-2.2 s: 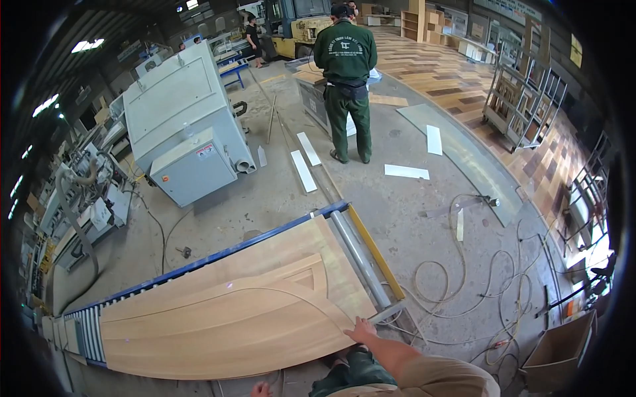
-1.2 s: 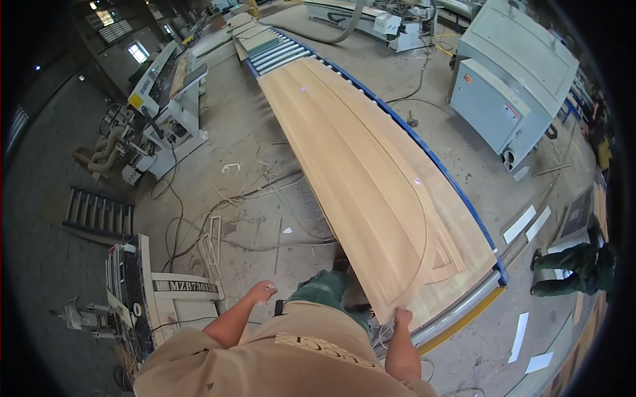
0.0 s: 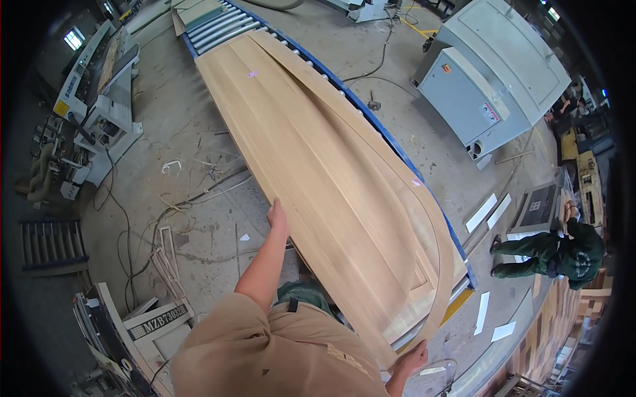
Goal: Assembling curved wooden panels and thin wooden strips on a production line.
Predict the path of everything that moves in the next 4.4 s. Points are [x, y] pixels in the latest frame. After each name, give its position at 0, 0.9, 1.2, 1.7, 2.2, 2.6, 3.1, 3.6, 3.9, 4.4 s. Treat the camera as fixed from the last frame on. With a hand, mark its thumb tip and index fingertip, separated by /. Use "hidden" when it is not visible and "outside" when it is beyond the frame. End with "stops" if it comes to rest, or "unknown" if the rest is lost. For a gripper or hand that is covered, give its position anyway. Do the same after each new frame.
arched wooden frame with pink sticker: [413, 184] [415, 178] [436, 144] outside hidden hidden hidden hidden outside outside
left hand: [275, 197]/[283, 199] [278, 191]/[280, 195] [277, 181]/[278, 184] [275, 156]/[291, 161] [258, 147]/[282, 143] [178, 99]/[205, 90] [130, 57]/[150, 49] [147, 27]/[161, 26] [158, 13]/[165, 16] [175, 7]/[180, 10]
right hand: [426, 341]/[414, 352] [426, 342]/[413, 350] [437, 344]/[434, 344] [499, 374]/[475, 372] [514, 382]/[495, 379] [496, 365]/[470, 355] [305, 149]/[304, 180] [253, 38]/[257, 56] [235, 8]/[237, 25] outside/[217, 10]

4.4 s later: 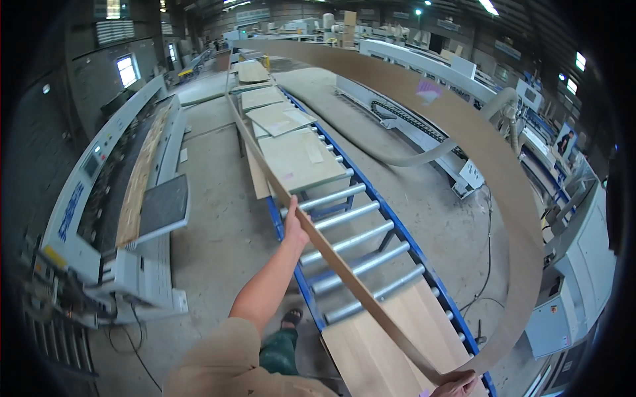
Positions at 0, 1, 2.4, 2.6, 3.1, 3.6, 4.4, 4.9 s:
arched wooden frame with pink sticker: [427, 93] [344, 159] hidden hidden hidden hidden hidden hidden
left hand: [289, 193]/[297, 206] [276, 199]/[271, 201] outside outside unknown
right hand: [478, 368]/[459, 373] [338, 250]/[332, 259] outside outside unknown

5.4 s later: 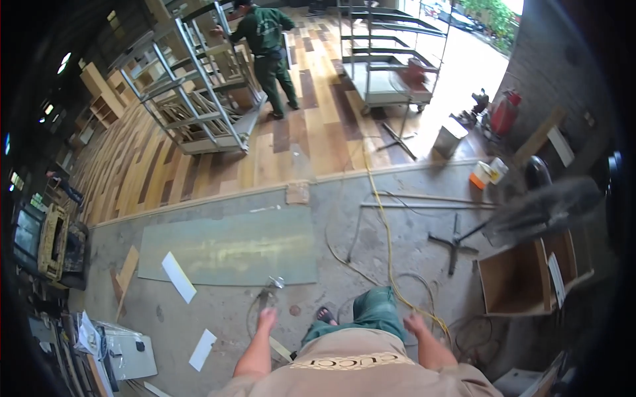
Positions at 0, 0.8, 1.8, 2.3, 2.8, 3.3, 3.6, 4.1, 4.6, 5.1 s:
bunch of tall wooden frames: [204, 55] [204, 55] [204, 55] [204, 55] [204, 55] [204, 55] [204, 55] [204, 55] [201, 37] [194, 28]
left hand: [276, 309]/[276, 312] [280, 189]/[277, 194] [275, 108]/[275, 112] [280, 92]/[280, 95] [280, 78]/[280, 81] [298, 75]/[299, 78] [298, 70]/[299, 74] [256, 12]/[253, 13] [219, 11]/[215, 14] [211, 16]/[208, 18]
right hand: [402, 319]/[405, 324] [341, 83]/[341, 87] unknown

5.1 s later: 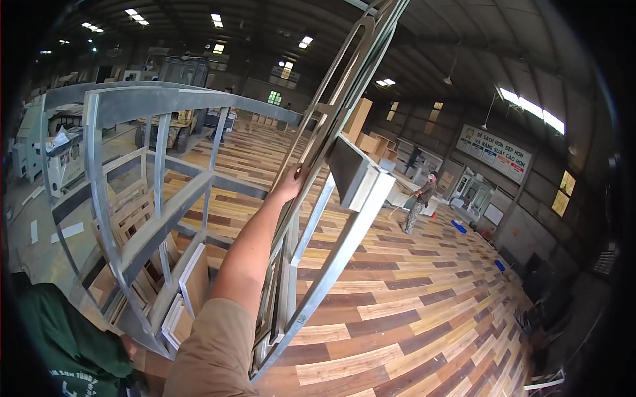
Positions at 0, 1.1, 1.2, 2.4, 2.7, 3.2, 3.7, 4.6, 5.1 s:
bunch of tall wooden frames: [310, 164] [297, 169] [300, 170] [333, 219] [333, 219] [333, 219] [333, 219] hidden hidden
left hand: [308, 168]/[306, 168] [296, 174]/[289, 164] [297, 176]/[292, 171] [104, 188]/[126, 190] unknown
right hand: [377, 394]/[378, 392] outside outside outside outside [81, 356]/[82, 332] unknown

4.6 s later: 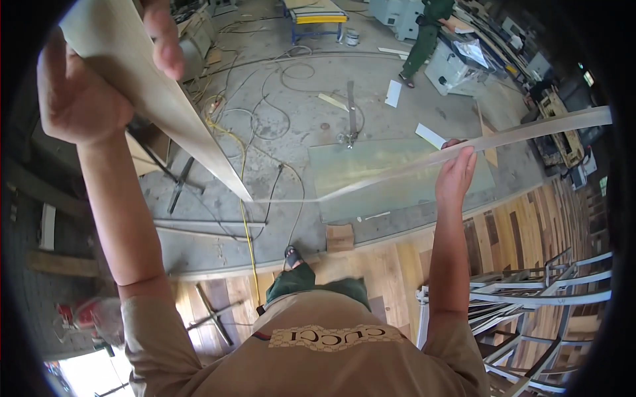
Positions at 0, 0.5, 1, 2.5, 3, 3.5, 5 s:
pale arched wooden frame: [124, 60] outside outside outside outside outside outside
right hand: [471, 146]/[461, 138] [403, 35]/[400, 35] outside outside outside outside outside

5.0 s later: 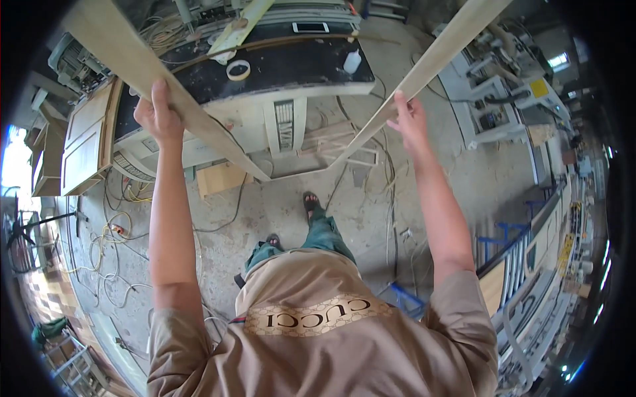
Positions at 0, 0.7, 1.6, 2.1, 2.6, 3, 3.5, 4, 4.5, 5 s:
pale arched wooden frame: [149, 74] [218, 8] [233, 22] [234, 29] [228, 10] outside [162, 14] [149, 33] [168, 28] [186, 52]
left hand: [158, 81]/[170, 79] [219, 6]/[208, 10] [229, 5]/[212, 8] [226, 8]/[213, 11] [233, 16]/[223, 17] [233, 19]/[219, 21] [186, 32]/[168, 32] [156, 50]/[143, 51] [176, 44]/[166, 43] [183, 105]/[169, 100]
right hand: [398, 93]/[396, 96] [380, 43]/[384, 48] [377, 42]/[379, 47] [374, 44]/[375, 49] [372, 47]/[369, 48] [375, 50]/[373, 49] [358, 44]/[355, 43] [312, 34]/[311, 37] [321, 39]/[322, 40] [325, 39]/[331, 37]

